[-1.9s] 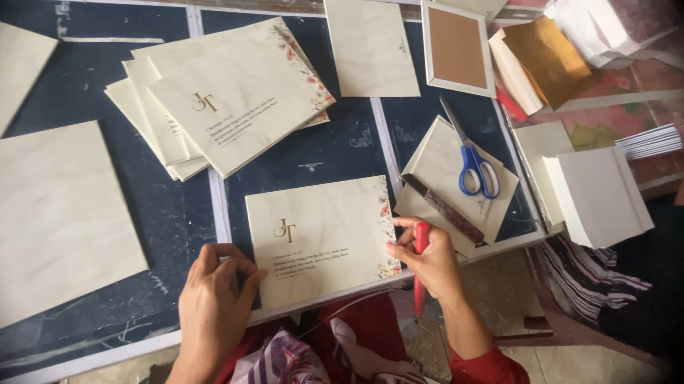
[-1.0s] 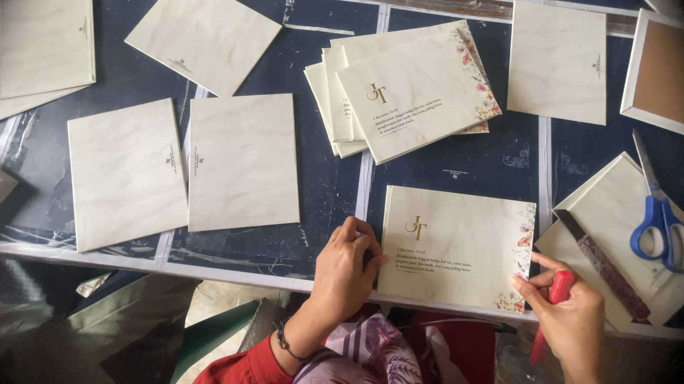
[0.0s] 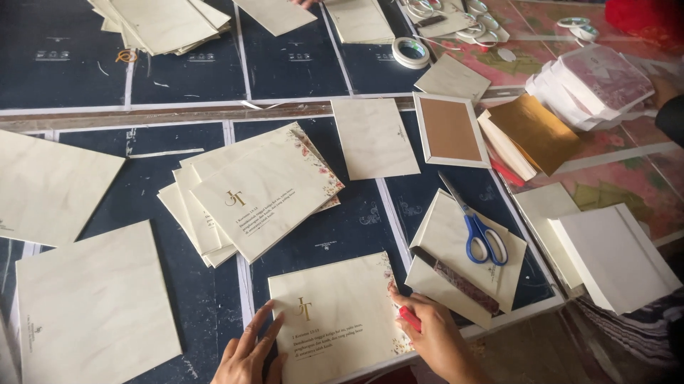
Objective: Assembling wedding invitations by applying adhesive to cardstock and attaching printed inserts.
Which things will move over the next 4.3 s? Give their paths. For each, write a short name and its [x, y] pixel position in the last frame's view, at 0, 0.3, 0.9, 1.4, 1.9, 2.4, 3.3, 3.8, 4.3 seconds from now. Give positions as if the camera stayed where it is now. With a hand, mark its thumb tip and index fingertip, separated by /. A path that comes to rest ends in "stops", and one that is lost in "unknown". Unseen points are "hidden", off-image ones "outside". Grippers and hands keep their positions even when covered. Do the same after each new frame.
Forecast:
red utility knife: [410, 319] [409, 314] [401, 337] [393, 280] [386, 265] [438, 290] [448, 302] [380, 337] [455, 266]
floral monogram invitation card: [340, 316] [339, 318] [336, 314] [343, 314] [345, 312] [353, 306] [247, 193] stops
marbled cover board with brown back: [96, 304] [96, 304] [96, 304] [96, 304] [96, 304] [96, 304] [137, 301] [263, 307] [374, 281]
left hand: [282, 353]/[280, 313] [295, 357]/[282, 315] [301, 373]/[285, 336] [291, 361]/[283, 343] [314, 337]/[289, 276] [289, 275]/[293, 273] [149, 285]/[122, 234] outside outside
right hand: [398, 322]/[389, 292] [402, 311]/[399, 288] [374, 296]/[385, 282] [390, 295]/[395, 270] [384, 286]/[382, 258] [439, 300]/[439, 291] [450, 297]/[449, 295] [389, 324]/[350, 345] [425, 270]/[413, 274]

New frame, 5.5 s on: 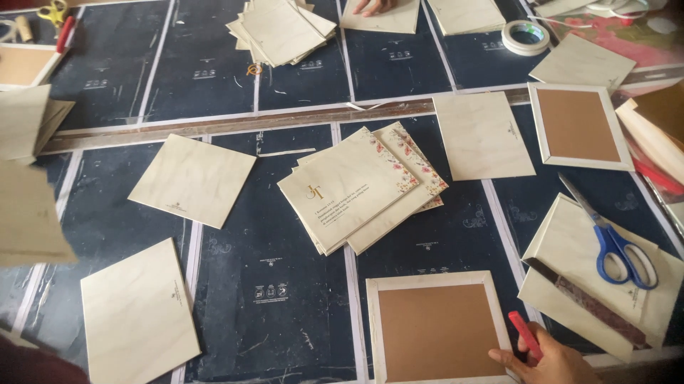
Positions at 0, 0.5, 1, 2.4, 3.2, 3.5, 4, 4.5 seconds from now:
red utility knife: [526, 335] [512, 334] [599, 288] [575, 217] [623, 357] [518, 372] outside outside
marbled cover board with brown back: [438, 331] [452, 337] outside stops
floral monogram printed sheet: hidden [395, 134] [517, 207] [527, 199] [539, 377] outside outside outside
right hand: [490, 352]/[526, 358] [480, 343]/[510, 334] [558, 299]/[576, 274] [544, 239]/[575, 223] [600, 340]/[591, 322] [517, 341]/[511, 331] outside outside

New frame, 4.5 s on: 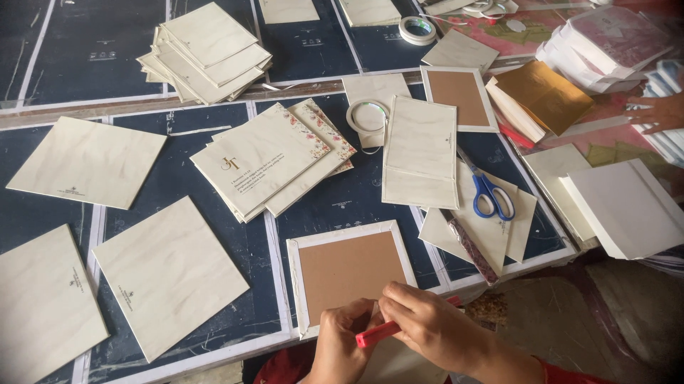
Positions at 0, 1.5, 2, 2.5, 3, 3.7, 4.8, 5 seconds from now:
red utility knife: [385, 332] hidden [406, 333] [456, 294] [443, 289] [443, 286] [430, 272] [423, 275]
floral monogram printed sheet: [398, 363] [337, 238] [323, 339] [385, 273] [376, 276] [374, 275] [346, 293] [346, 294]
left hand: [382, 315]/[378, 333] [270, 243]/[262, 242] [268, 271]/[264, 267] [307, 306]/[302, 300] [303, 314]/[296, 316] [301, 313]/[295, 315] [293, 322]/[287, 325] [293, 322]/[286, 325]

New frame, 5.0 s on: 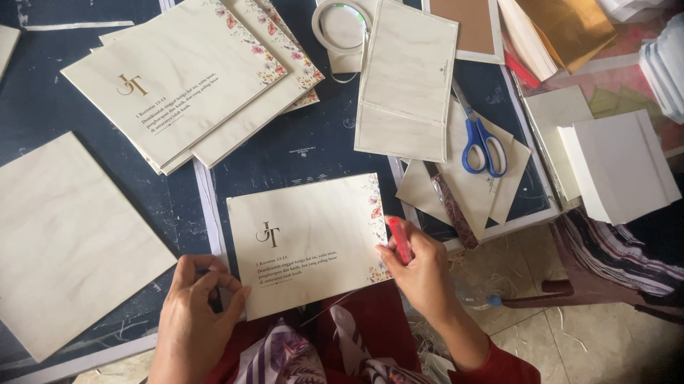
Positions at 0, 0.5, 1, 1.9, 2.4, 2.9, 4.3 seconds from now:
red utility knife: [400, 240] [383, 218] [232, 219] [433, 247] [411, 212] [398, 231] [555, 152]
floral monogram printed sheet: [310, 245] [309, 250] [315, 242] [312, 208] [193, 60] [178, 71] [178, 71]
marbled invitation card with floral front: [345, 59] [345, 59] [345, 59] [345, 59] [345, 59] outside [212, 97]
roll of double-sided tape: [343, 26] [343, 26] [343, 26] [343, 26] [343, 26] [343, 26] [465, 135]
left hand: [244, 293]/[237, 295] [250, 293]/[243, 259] [265, 314]/[250, 261] [193, 278]/[180, 243] [283, 38]/[255, 1] [334, 7]/outside [186, 171]/[171, 190]
right hand: [376, 250]/[386, 222] [393, 232]/[383, 203] [273, 233]/[240, 207] [431, 228]/[431, 202] [412, 225]/[407, 201] [397, 242]/[388, 237] [525, 126]/[532, 117]

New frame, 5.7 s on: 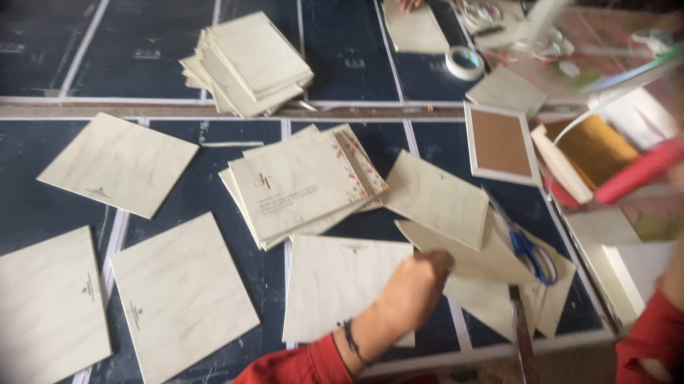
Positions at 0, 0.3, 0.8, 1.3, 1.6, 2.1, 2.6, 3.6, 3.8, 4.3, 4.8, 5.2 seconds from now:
red utility knife: [639, 173] [504, 77] [457, 250] [465, 343] [441, 365] [441, 363] [451, 355] [504, 296] [468, 320] [469, 352] [417, 366] [456, 263]
marbled invitation card with floral front: [344, 288] [344, 288] [348, 292] [345, 303] [341, 343] [348, 336] [364, 308] [301, 169] stops
roll of double-sided tape: [598, 48] [442, 78] [412, 94] stops
marbled cover board with brown back: [184, 297] [184, 297] [184, 297] [184, 297] [184, 297] [184, 297] [184, 297] [184, 297] [184, 297] [203, 310] [309, 345] [336, 329]
left hand: [438, 276]/[441, 282] [430, 346]/[439, 293] [304, 299]/[283, 266] [291, 317]/[278, 313] [267, 357]/[275, 370] [272, 340]/[282, 324] [291, 328]/[296, 319] [237, 274]/[226, 253] [208, 320]/[152, 280] [181, 285]/[159, 253] [376, 360]/[367, 347] outside/[384, 341]
right hand: [673, 82]/[644, 64] [470, 66]/[483, 66] [441, 264]/[443, 271] [459, 305]/[435, 299] [416, 351]/[414, 324] [418, 357]/[418, 339] [429, 340]/[430, 337] [481, 311]/[487, 292] [446, 326]/[457, 307] [445, 360]/[448, 340] [417, 340]/[390, 330] [443, 271]/[442, 268]

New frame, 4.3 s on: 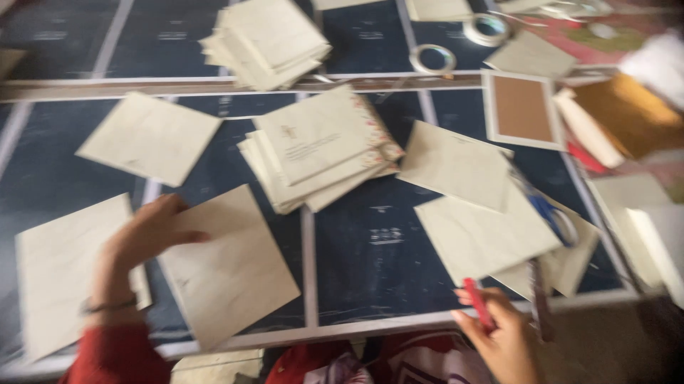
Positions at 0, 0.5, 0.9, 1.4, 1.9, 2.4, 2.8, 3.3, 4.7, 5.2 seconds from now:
red utility knife: [479, 306] [427, 315] [469, 224] [453, 191] [409, 341] [396, 313] [390, 341] [395, 349] [407, 339] outside
marbled printed sheet: [456, 165] [456, 165] [456, 165] [463, 155] [408, 295] [406, 354] [394, 377] [393, 383] [371, 378] [370, 284]
marbled cover board with brown back: [228, 265] [323, 291] [351, 286] [362, 276] [359, 276] [359, 276] [359, 276] [359, 276] [359, 276] hidden
left hand: [207, 242]/[186, 213] [387, 308]/[379, 297] [374, 342]/[397, 299] [411, 319]/[405, 283] [363, 257]/[371, 244] [394, 305]/[387, 312] [388, 323]/[372, 343] [382, 325]/[370, 345] [369, 328]/[377, 314] [318, 259]/[312, 245]
right hand: [455, 313]/[458, 296] [426, 290]/[401, 284] [455, 232]/[455, 229] [441, 184]/[437, 182] [409, 344]/[406, 320] [399, 295]/[394, 285] [401, 322]/[394, 308] [392, 324]/[388, 311] [392, 321]/[393, 317] [509, 375]/outside

